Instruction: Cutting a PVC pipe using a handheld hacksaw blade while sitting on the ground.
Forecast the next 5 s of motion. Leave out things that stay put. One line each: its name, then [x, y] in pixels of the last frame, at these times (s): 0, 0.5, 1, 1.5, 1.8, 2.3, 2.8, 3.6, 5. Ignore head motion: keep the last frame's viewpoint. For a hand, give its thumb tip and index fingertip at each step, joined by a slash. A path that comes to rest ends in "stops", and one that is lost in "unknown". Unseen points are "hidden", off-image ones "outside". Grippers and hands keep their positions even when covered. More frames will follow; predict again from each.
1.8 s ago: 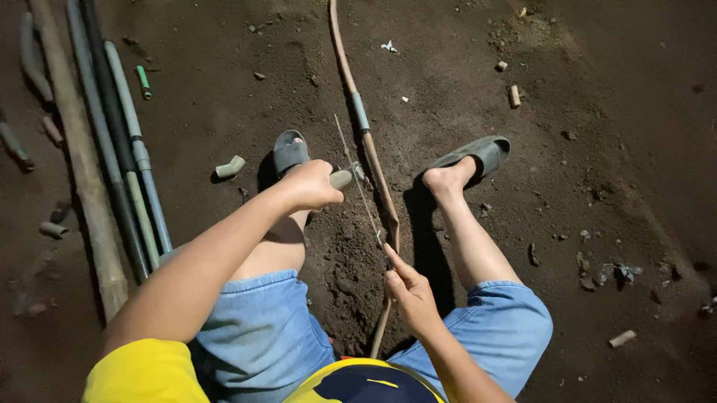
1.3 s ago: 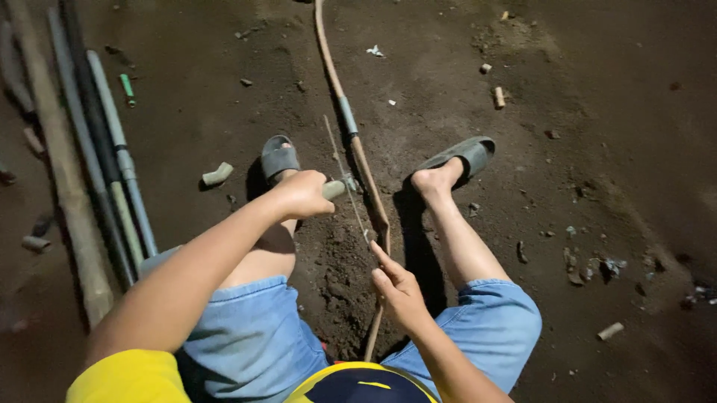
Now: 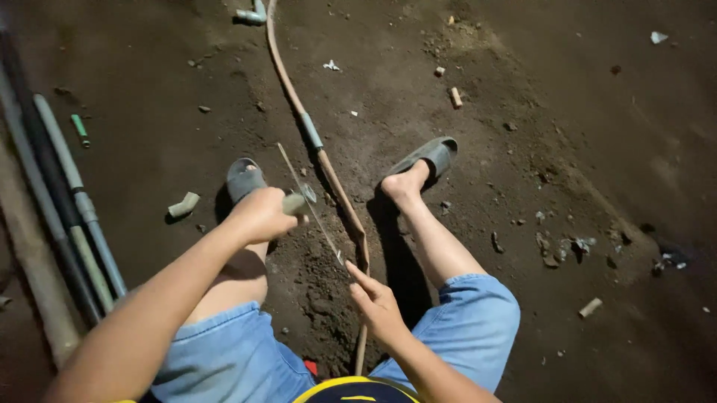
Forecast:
gray PVC pipe: [292, 203] [308, 208] [303, 198] [317, 216] [308, 212] [314, 205] [301, 213] [298, 196] [312, 207]
hacksaw blade: [313, 209] [319, 200] [322, 210] [327, 205] [322, 214] [329, 213] [321, 227] [323, 211] [331, 208]
left hand: [290, 224]/[276, 223] [299, 226]/[290, 217] [302, 219]/[292, 213] [306, 232]/[299, 225] [305, 233]/[289, 227] [307, 225]/[297, 220] [300, 231]/[288, 224] [303, 214]/[285, 221] [318, 226]/[293, 224]
right hand: [352, 288]/[346, 264] [349, 284]/[338, 268] [358, 288]/[347, 282] [357, 287]/[344, 281] [356, 293]/[344, 287] [360, 294]/[348, 289] [354, 302]/[343, 295] [363, 291]/[350, 275] [365, 288]/[351, 273]

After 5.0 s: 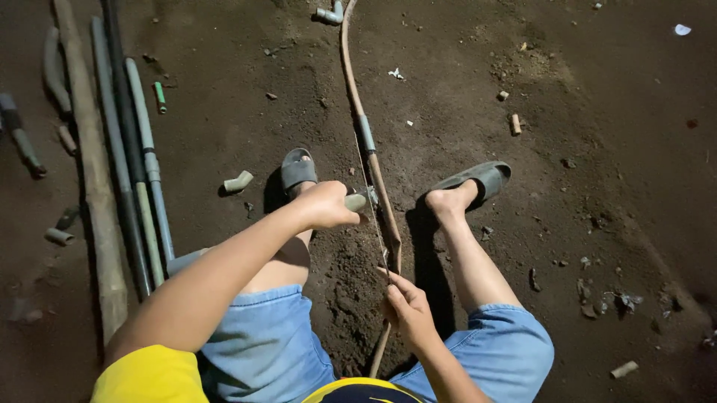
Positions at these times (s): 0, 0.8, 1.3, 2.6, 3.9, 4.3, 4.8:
gray PVC pipe: [354, 201] [358, 209] [349, 199] [346, 208] [355, 186] [355, 196] [366, 204]
hacksaw blade: [371, 206] [372, 208] [362, 208] [357, 202] [377, 219] stops
left hand: [357, 220]/[333, 214] [350, 225]/[335, 215] [341, 216]/[333, 213] [337, 222]/[327, 212] [348, 209]/[350, 205] [345, 213]/[341, 214] [357, 222]/[345, 211]
right hand: [391, 289]/[378, 272] [385, 288]/[373, 271] [377, 293]/[369, 294] [367, 282]/[366, 293] [399, 284]/[395, 300] [392, 289]/[380, 275] [390, 285]/[387, 258]

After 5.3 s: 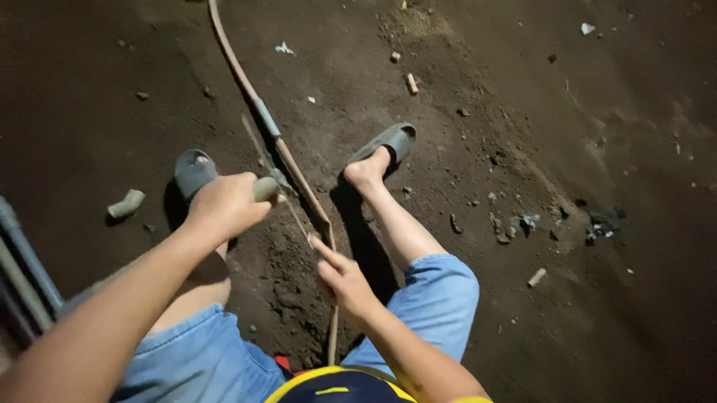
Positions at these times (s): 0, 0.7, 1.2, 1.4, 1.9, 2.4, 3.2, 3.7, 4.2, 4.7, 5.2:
gray PVC pipe: [264, 188] [265, 195] [235, 189] [259, 200] [261, 187] [273, 185] [258, 176] [257, 180] [256, 185] [255, 206] [259, 181]
hacksaw blade: [283, 190] [281, 194] [266, 209] [272, 192] [284, 199] [298, 197] [296, 194] [285, 194] [297, 200] [303, 216] [295, 205]
left hand: [264, 207]/[247, 201] [259, 208]/[251, 202] [247, 211]/[229, 207] [261, 216]/[242, 211] [268, 210]/[250, 205] [274, 206]/[263, 199] [265, 200]/[252, 198] [263, 206]/[248, 197] [270, 206]/[258, 207] [268, 230]/[262, 238] [249, 200]/[237, 204]
right hand: [322, 265]/[312, 243] [316, 268]/[307, 244] [314, 278]/[304, 256] [311, 269]/[301, 246] [325, 277]/[314, 256] [334, 267]/[323, 247] [338, 266]/[330, 242] [335, 270]/[326, 247] [355, 271]/[345, 245] [355, 275]/[343, 252] [342, 283]/[329, 257]

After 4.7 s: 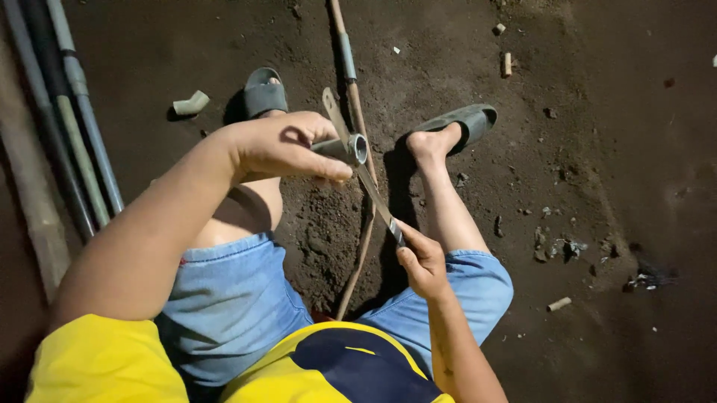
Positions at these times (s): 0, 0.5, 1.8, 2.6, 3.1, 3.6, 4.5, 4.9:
gray PVC pipe: [336, 149] [335, 122] [343, 127] [359, 149] [344, 136] [347, 150] [329, 142] [327, 144]
hacksaw blade: [364, 174] [358, 159] [362, 144] [372, 147] [367, 165] [362, 160] [340, 153] [339, 158]
left hand: [343, 178]/[331, 184] [319, 139]/[306, 139] [320, 149]/[314, 152] [334, 162]/[322, 166] [328, 160]/[318, 160] [332, 179]/[316, 172] [320, 164]/[304, 158] [329, 168]/[309, 157]
right hand: [398, 249]/[392, 222] [381, 252]/[374, 222] [383, 235]/[378, 212] [383, 233]/[370, 214] [384, 242]/[369, 226] [373, 241]/[362, 230] [366, 242]/[356, 243] [368, 249]/[356, 250]

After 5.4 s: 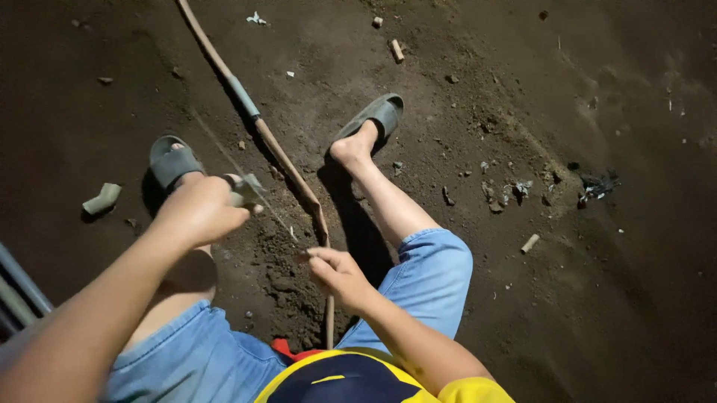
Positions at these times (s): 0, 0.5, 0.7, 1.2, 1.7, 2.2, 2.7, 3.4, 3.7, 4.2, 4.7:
gray PVC pipe: [243, 193] [242, 188] [249, 190] [266, 186] [252, 174] [278, 195] [248, 187] [236, 181] [241, 182] [267, 187] [252, 181]
hacksaw blade: [250, 186] [263, 192] [278, 198] [288, 181] [294, 195] [292, 191] [275, 207] [277, 209] [287, 214] [295, 190] [288, 194]
left hand: [249, 216]/[227, 203] [251, 209]/[230, 207] [252, 212]/[231, 207] [263, 210]/[247, 211] [253, 202]/[242, 210] [268, 213]/[257, 209] [251, 204]/[238, 204] [241, 214]/[229, 224] [225, 207]/[222, 212] [246, 207]/[238, 222] [256, 209]/[239, 217]
right hand: [314, 262]/[300, 264] [319, 263]/[307, 266] [323, 261]/[314, 260] [333, 252]/[316, 253] [340, 262]/[326, 270] [330, 262]/[316, 269] [326, 281]/[326, 292] [331, 278]/[324, 289] [333, 274]/[321, 277] [331, 252]/[314, 248] [336, 269]/[321, 253]

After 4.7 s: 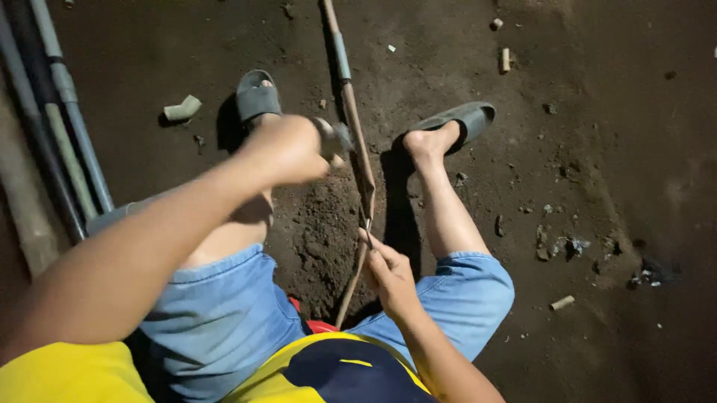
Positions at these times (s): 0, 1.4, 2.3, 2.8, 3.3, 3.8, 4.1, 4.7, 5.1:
gray PVC pipe: [332, 140] [329, 138] [345, 148] [324, 139] [324, 151] [328, 150] [331, 155] [315, 153] [320, 161]
hacksaw blade: [353, 166] [339, 148] [363, 131] [347, 167] [339, 171] [345, 167] [348, 172] [326, 168] [330, 168]
left hand: [326, 169]/[305, 170] [321, 169]/[303, 171] [330, 165]/[313, 167] [318, 156]/[303, 154] [319, 178]/[303, 168] [319, 170]/[303, 163] [320, 173]/[301, 169] [315, 179]/[290, 173] [321, 184]/[298, 176]
right hand: [372, 254]/[361, 233] [368, 249]/[364, 224] [378, 231]/[372, 214] [364, 246]/[355, 228] [362, 246]/[349, 232] [360, 243]/[346, 227] [361, 242]/[348, 226] [353, 259]/[343, 243] [356, 255]/[344, 243]

